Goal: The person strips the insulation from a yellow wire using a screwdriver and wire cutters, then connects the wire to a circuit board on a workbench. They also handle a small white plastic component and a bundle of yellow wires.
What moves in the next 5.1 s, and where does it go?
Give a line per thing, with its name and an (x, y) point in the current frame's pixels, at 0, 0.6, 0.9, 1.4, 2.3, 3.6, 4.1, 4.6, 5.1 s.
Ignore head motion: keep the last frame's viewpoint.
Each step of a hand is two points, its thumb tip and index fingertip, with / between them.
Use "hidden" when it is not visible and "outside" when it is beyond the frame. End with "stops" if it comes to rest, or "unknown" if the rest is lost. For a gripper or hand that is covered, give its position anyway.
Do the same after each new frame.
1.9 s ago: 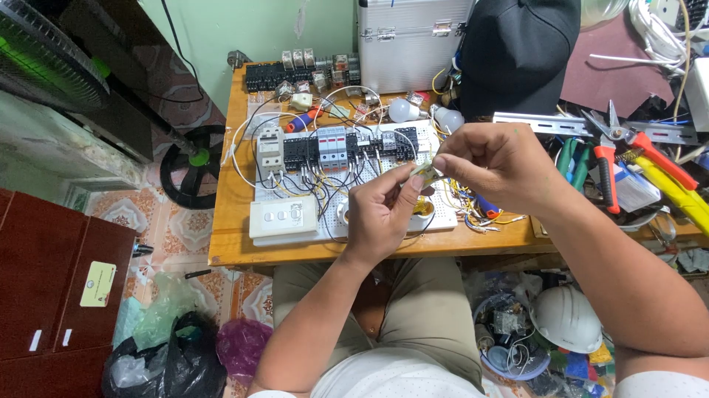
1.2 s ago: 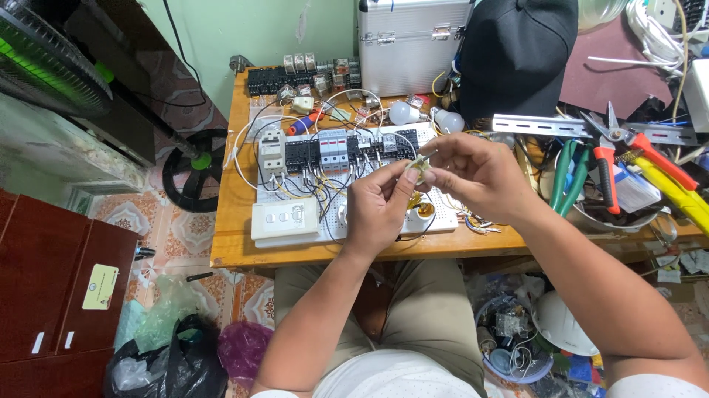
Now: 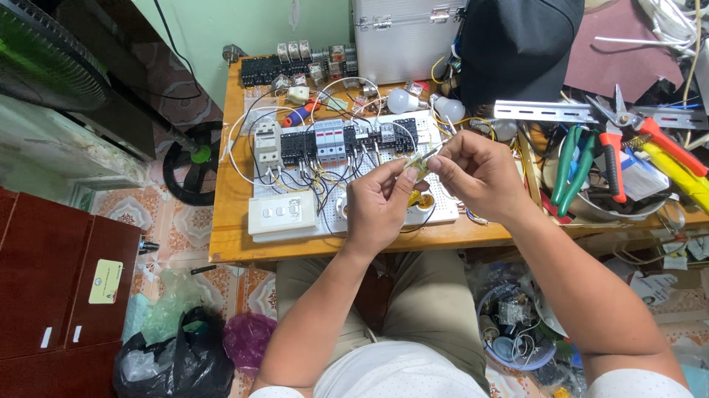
white two-pin plug body: (419, 165) (421, 167) (423, 162) (416, 155) (412, 157) (385, 128) (384, 134) (396, 142) (392, 152)
white plastic plug cover: hidden hidden hidden hidden hidden (398, 161) (395, 165) (418, 105) (400, 147)
bundled yellow wire: (415, 198) (419, 199) (399, 194) (403, 197) (402, 217) (370, 184) (368, 194) (375, 204) (378, 209)
left hand: (412, 171)/(421, 161) (419, 169)/(429, 159) (413, 175)/(416, 158) (402, 172)/(404, 162) (401, 169)/(406, 162) (369, 134)/(367, 127) (370, 143)/(369, 135) (381, 151)/(381, 142) (384, 155)/(385, 144)
right hand: (430, 161)/(437, 169) (423, 155)/(419, 155) (433, 144)/(431, 145) (423, 139)/(422, 139) (416, 142)/(413, 145) (406, 165)/(405, 152) (400, 169)/(398, 157) (421, 110)/(418, 98) (408, 155)/(398, 146)

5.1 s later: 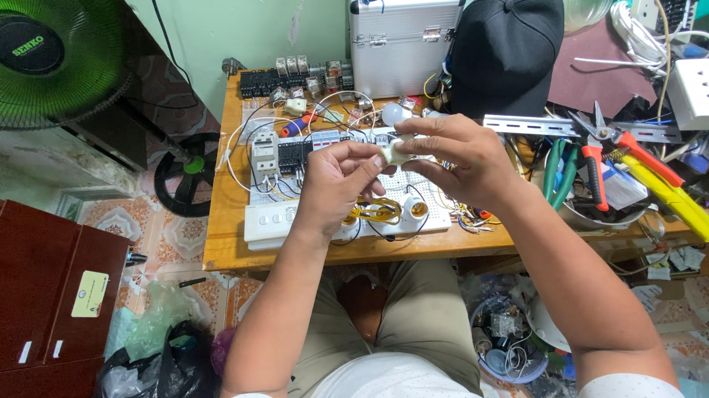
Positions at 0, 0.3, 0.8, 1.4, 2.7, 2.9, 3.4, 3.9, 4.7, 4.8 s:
white two-pin plug body: (390, 157) (393, 161) (398, 164) (400, 167) (396, 173) (376, 173) (315, 227) (334, 224) (342, 229) (341, 229)
white plastic plug cover: (398, 151) (402, 157) (404, 160) (404, 162) (399, 169) (378, 170) (315, 225) (335, 223) (342, 228) (341, 228)
bundled yellow wire: (376, 212) (376, 212) (377, 212) (380, 212) (393, 209) (385, 221) (344, 250) (351, 255) (343, 268) (345, 268)
left hand: (382, 160)/(383, 151) (380, 165)/(386, 154) (392, 173)/(391, 158) (394, 178)/(395, 156) (400, 184)/(398, 168) (381, 182)/(384, 167) (321, 238)/(325, 230) (337, 234)/(340, 222) (343, 240)/(341, 224) (343, 240)/(337, 225)
right hand: (405, 160)/(396, 150) (407, 167)/(402, 155) (405, 176)/(401, 161) (411, 175)/(409, 157) (408, 179)/(406, 163) (402, 172)/(396, 139) (418, 173)/(415, 171) (408, 174)/(407, 172) (376, 208)/(374, 209) (377, 218)/(379, 218)

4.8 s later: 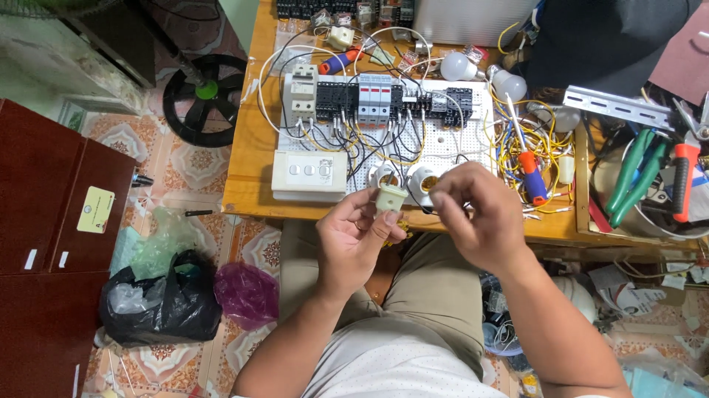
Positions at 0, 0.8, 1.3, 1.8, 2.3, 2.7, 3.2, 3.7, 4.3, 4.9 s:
white two-pin plug body: (390, 199) (401, 213) (409, 222) (414, 220) (419, 230) (419, 218) (416, 211) (418, 210) (421, 218) (417, 218)
white plastic plug cover: (390, 198) (403, 212) (411, 221) (417, 219) (421, 229) (421, 217) (418, 210) (419, 209) (423, 217) (418, 217)
bundled yellow wire: (388, 243) (405, 245) (403, 253) (401, 261) (394, 272) (406, 259) (408, 255) (418, 245) stops
left hand: (392, 213)/(385, 192) (407, 227)/(399, 205) (417, 236)/(406, 214) (419, 234)/(413, 215) (415, 240)/(415, 226) (422, 231)/(419, 209) (415, 210)/(420, 199) (425, 221)/(421, 205) (438, 228)/(436, 215) (430, 231)/(427, 215)
right hand: (436, 193)/(437, 193) (420, 232)/(416, 228) (432, 239)/(428, 232) (435, 230)/(420, 223) (441, 239)/(416, 243) (437, 232)/(423, 218) (427, 219)/(426, 187) (432, 220)/(429, 192) (435, 225)/(432, 198) (430, 224)/(427, 202)

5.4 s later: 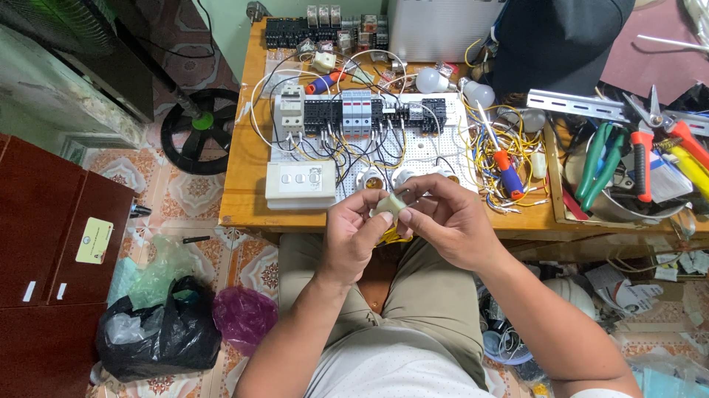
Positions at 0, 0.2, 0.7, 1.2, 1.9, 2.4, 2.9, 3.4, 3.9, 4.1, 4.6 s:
white two-pin plug body: (391, 207) (394, 207) (394, 206) (394, 205) (405, 173) (420, 154) (426, 149) (425, 155) (425, 161) stops
white plastic plug cover: (392, 206) (395, 206) (395, 205) (395, 204) (407, 173) (422, 155) (428, 150) (427, 156) (427, 161) stops
bundled yellow wire: (393, 235) (395, 237) (396, 236) (398, 236) (407, 220) (413, 209) (409, 212) (410, 212) stops
left hand: (398, 216)/(401, 200) (396, 215)/(399, 201) (405, 216)/(406, 200) (401, 213)/(402, 196) (408, 187)/(404, 174) (421, 167)/(415, 156) (426, 159)/(425, 152) (422, 169)/(424, 161) (424, 174)/(424, 164) stops
right hand: (402, 213)/(398, 193) (406, 212)/(403, 194) (406, 209)/(403, 192) (406, 207)/(404, 186) (416, 177)/(413, 176) (433, 156)/(436, 157) (440, 151)/(438, 151) (441, 158)/(435, 156) (440, 166)/(437, 163) stops

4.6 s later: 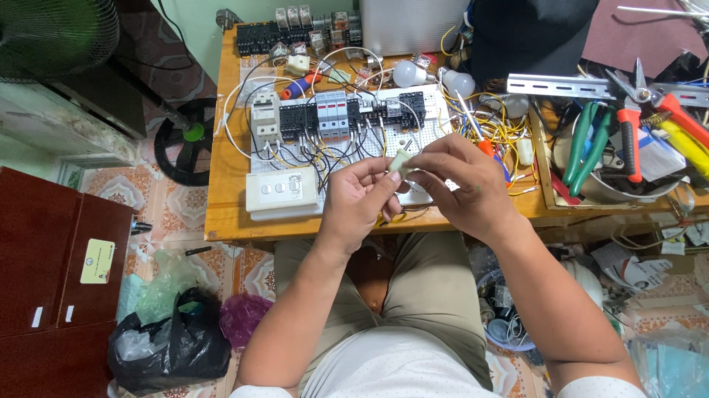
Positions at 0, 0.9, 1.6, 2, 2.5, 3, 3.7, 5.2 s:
white two-pin plug body: (400, 163) (405, 188) (417, 208) (399, 190) (369, 189) (370, 190) (373, 187) (389, 188)
white plastic plug cover: (401, 163) (406, 187) (417, 205) (400, 188) (369, 188) (370, 189) (374, 186) (390, 188)
bundled yellow wire: (391, 219) (390, 224) (400, 251) (392, 265) (405, 267) (407, 267) (416, 268) (424, 269)
left hand: (398, 176)/(400, 166) (398, 190)/(408, 186) (412, 220)/(412, 194) (390, 207)/(391, 183) (365, 198)/(361, 187) (365, 199)/(361, 189) (365, 195)/(364, 184) (384, 195)/(387, 186)
right hand: (414, 167)/(407, 162) (408, 195)/(398, 174) (422, 213)/(419, 195) (436, 180)/(431, 142) (438, 144)/(431, 142) (431, 149)/(426, 147) (439, 127)/(439, 117) (397, 198)/(389, 187)

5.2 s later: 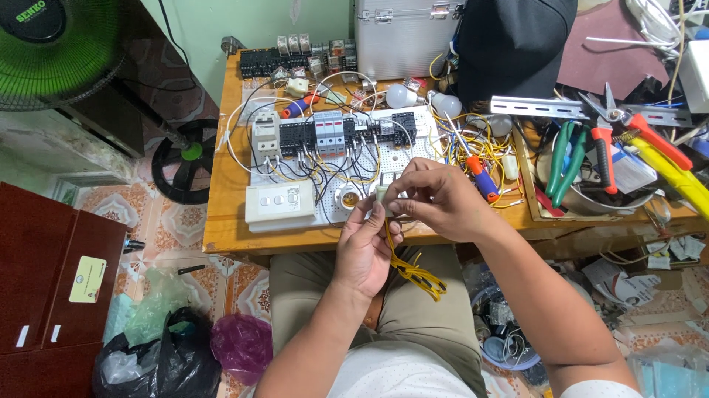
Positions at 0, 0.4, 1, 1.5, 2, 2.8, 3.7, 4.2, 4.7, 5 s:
white two-pin plug body: (383, 197) (387, 197) (356, 196) (352, 196) (358, 198) (356, 200) (361, 207) (368, 209) stops
white plastic plug cover: (384, 197) (388, 197) (357, 195) (353, 195) (359, 198) (358, 200) (364, 207) (370, 209) stops
bundled yellow wire: (418, 275) (418, 275) (401, 262) (399, 260) (402, 260) (384, 256) (386, 262) stops
long screwdriver with orange and blue handle: (473, 164) (473, 164) (473, 164) (478, 145) (411, 213) (431, 225) (447, 233) (458, 241) (466, 239) (471, 239)
left hand: (379, 204)/(381, 196) (384, 206)/(386, 198) (351, 205)/(350, 193) (348, 206)/(344, 195) (356, 209)/(352, 195) (358, 216)/(351, 204) (362, 224)/(355, 210) (370, 227)/(363, 213) stops
right hand: (391, 205)/(383, 194) (393, 205)/(389, 197) (496, 161)/(507, 143) (498, 161)/(501, 148) (471, 238)/(474, 227) (472, 257)/(482, 240) (494, 258)/(504, 231) (504, 255)/(513, 235) (508, 253)/(519, 233) (515, 254)/(513, 234)

